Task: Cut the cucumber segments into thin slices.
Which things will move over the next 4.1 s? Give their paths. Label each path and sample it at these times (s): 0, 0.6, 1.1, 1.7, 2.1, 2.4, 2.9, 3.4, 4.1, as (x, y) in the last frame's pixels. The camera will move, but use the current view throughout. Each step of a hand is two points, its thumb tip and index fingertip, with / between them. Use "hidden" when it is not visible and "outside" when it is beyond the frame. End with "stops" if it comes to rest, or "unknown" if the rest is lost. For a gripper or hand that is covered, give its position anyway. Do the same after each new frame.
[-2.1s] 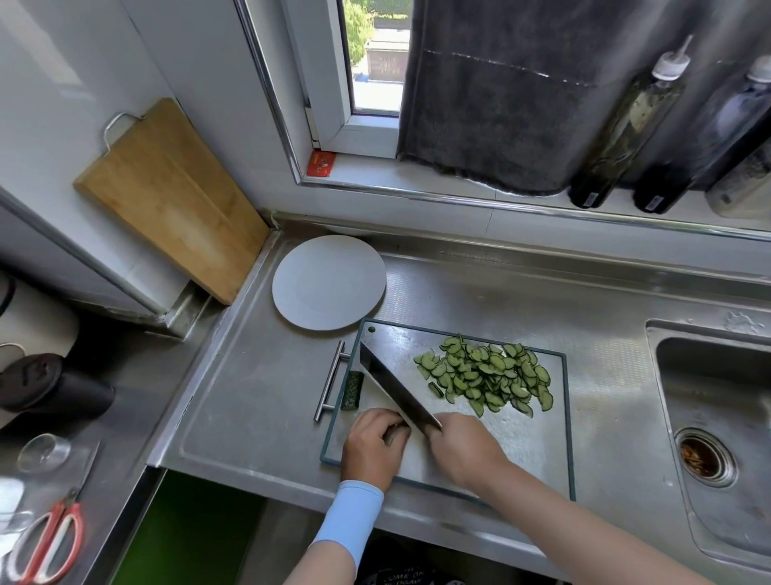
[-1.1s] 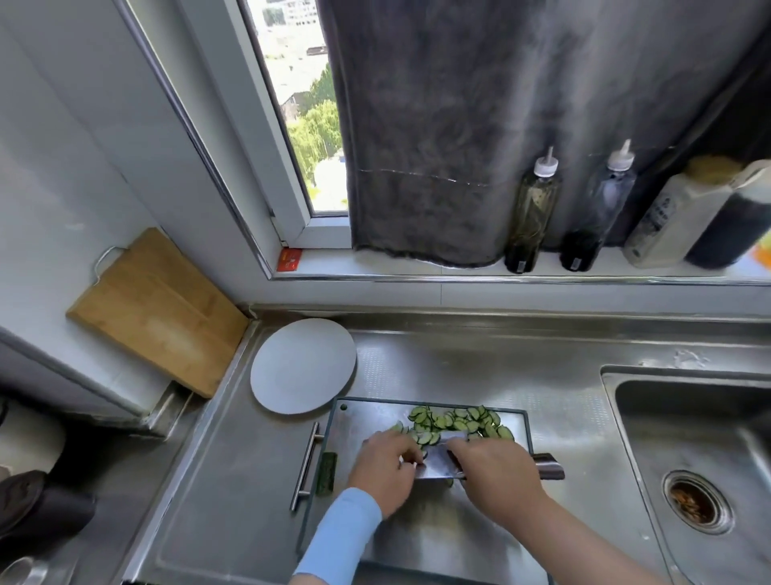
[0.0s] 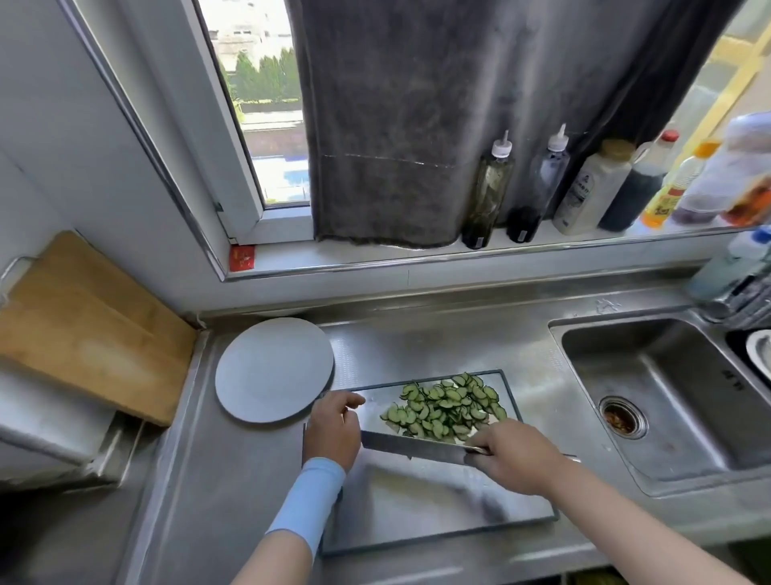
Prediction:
steel kitchen knife: (428, 450) (447, 428) (410, 432) (393, 449) (395, 457) (398, 451) (398, 464) (407, 466) (406, 464)
dark green cucumber segment: hidden hidden (334, 460) (373, 470) (383, 471) (389, 467) stops
left hand: (344, 415)/(365, 402) (380, 406)/(385, 398) (336, 473)/(327, 451) (372, 474)/(373, 461) (383, 473)/(384, 465) (390, 469)/(391, 464) (392, 477)/(397, 474) (387, 470)/(392, 465) (389, 468)/(397, 462)
right hand: (465, 456)/(482, 472) (487, 422)/(497, 431) (451, 439)/(468, 449) (434, 464)/(427, 478) (432, 466)/(419, 469) (441, 466)/(437, 482) (445, 472)/(424, 466) (455, 478)/(437, 473) (451, 473)/(443, 482)

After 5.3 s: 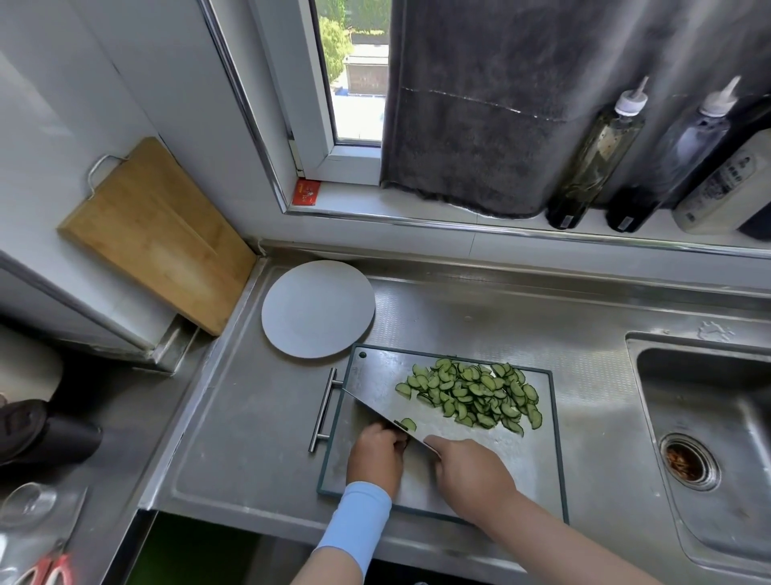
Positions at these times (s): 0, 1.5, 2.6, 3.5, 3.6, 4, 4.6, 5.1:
steel kitchen knife: (398, 427) (414, 442) (418, 448) (396, 431) (402, 436) (419, 451) (396, 434) (426, 456)
left hand: (399, 441)/(406, 440) (402, 465)/(409, 456) (406, 465)/(411, 454) (401, 457)/(405, 450) (401, 456)/(406, 451) (398, 459)/(405, 451) (404, 466)/(405, 457) (400, 459)/(405, 452)
right hand: (448, 457)/(430, 452) (459, 474)/(449, 474) (463, 476)/(453, 472) (443, 460)/(427, 457) (445, 464)/(433, 459) (461, 474)/(454, 477) (440, 462)/(428, 462) (470, 482)/(456, 475)

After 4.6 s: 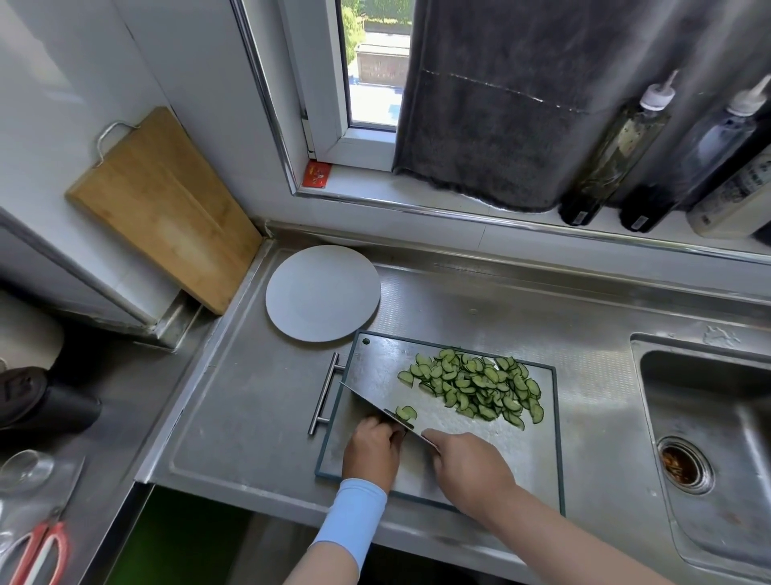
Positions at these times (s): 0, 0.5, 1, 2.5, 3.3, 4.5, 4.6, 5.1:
steel kitchen knife: (398, 421) (426, 443) (396, 419) (395, 426) (417, 431) (421, 436) (419, 434) (391, 411)
left hand: (403, 453)/(405, 444) (400, 446)/(405, 439) (399, 448)/(404, 437) (388, 450)/(394, 443) (395, 437)/(400, 427) stops
right hand: (441, 450)/(428, 450) (470, 471)/(456, 464) (438, 444)/(422, 444) (437, 448)/(426, 453) (464, 468)/(451, 463) (464, 469)/(457, 464) (464, 465)/(457, 463) (439, 445)/(424, 443)

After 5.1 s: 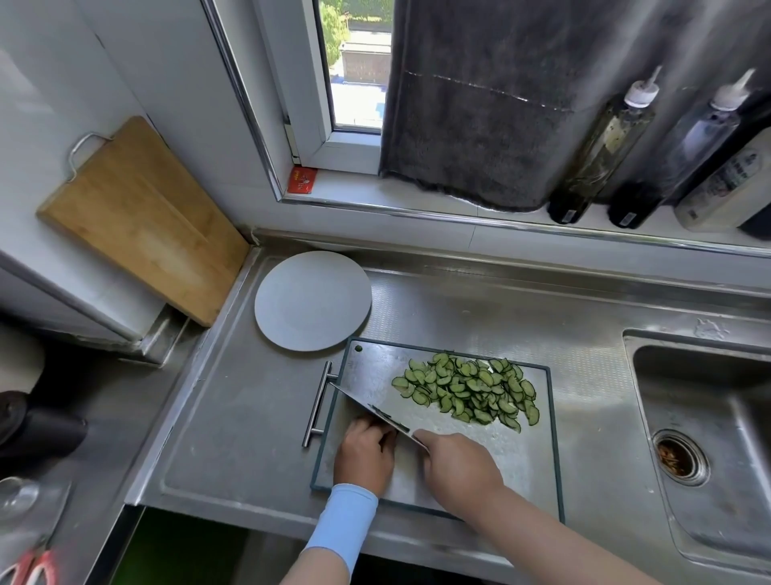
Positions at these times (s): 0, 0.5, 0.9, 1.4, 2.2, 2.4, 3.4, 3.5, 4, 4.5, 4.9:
steel kitchen knife: (385, 420) (408, 440) (392, 425) (395, 429) (373, 414) (377, 420) (376, 421) (377, 423) (398, 435) (373, 420) (393, 434)
right hand: (436, 453)/(421, 451) (453, 476)/(450, 477) (433, 453)/(421, 452) (443, 460)/(431, 461) (423, 446)/(417, 456) (423, 450)/(413, 453) (421, 449)/(415, 460) (423, 453)/(417, 460) (443, 465)/(445, 479) (418, 447)/(404, 451) (434, 454)/(437, 456)

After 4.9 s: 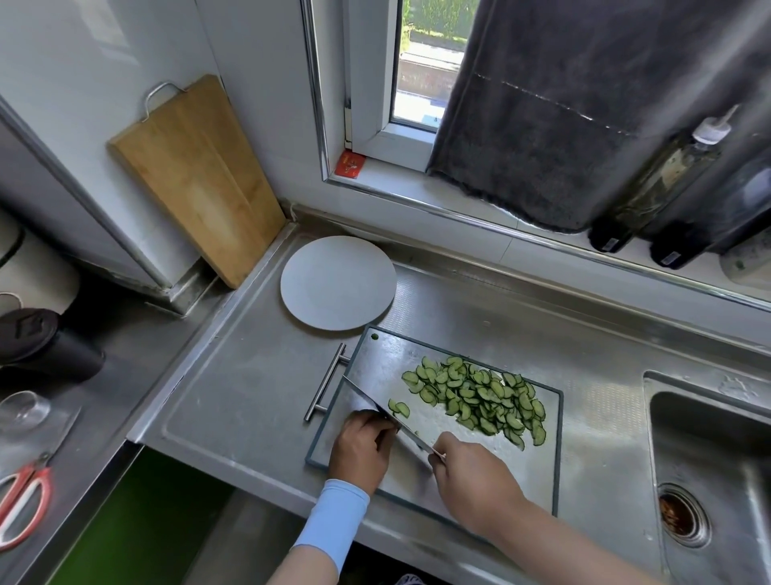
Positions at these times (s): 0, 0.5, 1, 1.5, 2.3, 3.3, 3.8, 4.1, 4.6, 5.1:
steel kitchen knife: (398, 423) (383, 412) (387, 419) (388, 420) (399, 432) (394, 431) (381, 418) (380, 421) (397, 437) (378, 418)
right hand: (436, 450)/(437, 454) (422, 442)/(422, 446) (425, 451)/(426, 455) (426, 455)/(428, 461) (437, 461)/(438, 472) (432, 461)/(433, 470) (423, 456)/(424, 459) (422, 453)/(424, 459) (436, 466)/(437, 473) (418, 453)/(421, 457)

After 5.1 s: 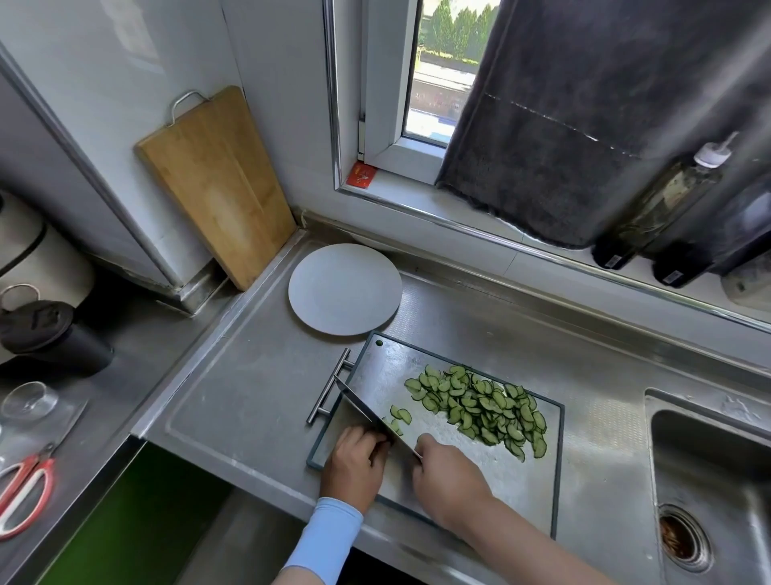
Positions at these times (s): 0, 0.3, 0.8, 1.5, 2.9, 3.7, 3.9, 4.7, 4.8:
steel kitchen knife: (381, 422) (390, 432) (399, 443) (384, 427) (392, 436) (377, 419) (386, 428) stops
right hand: (419, 458)/(422, 462) (426, 465)/(427, 470) (435, 473)/(439, 482) (420, 461)/(422, 468) (428, 467)/(428, 473) (414, 453)/(416, 461) (422, 461)/(422, 470) stops

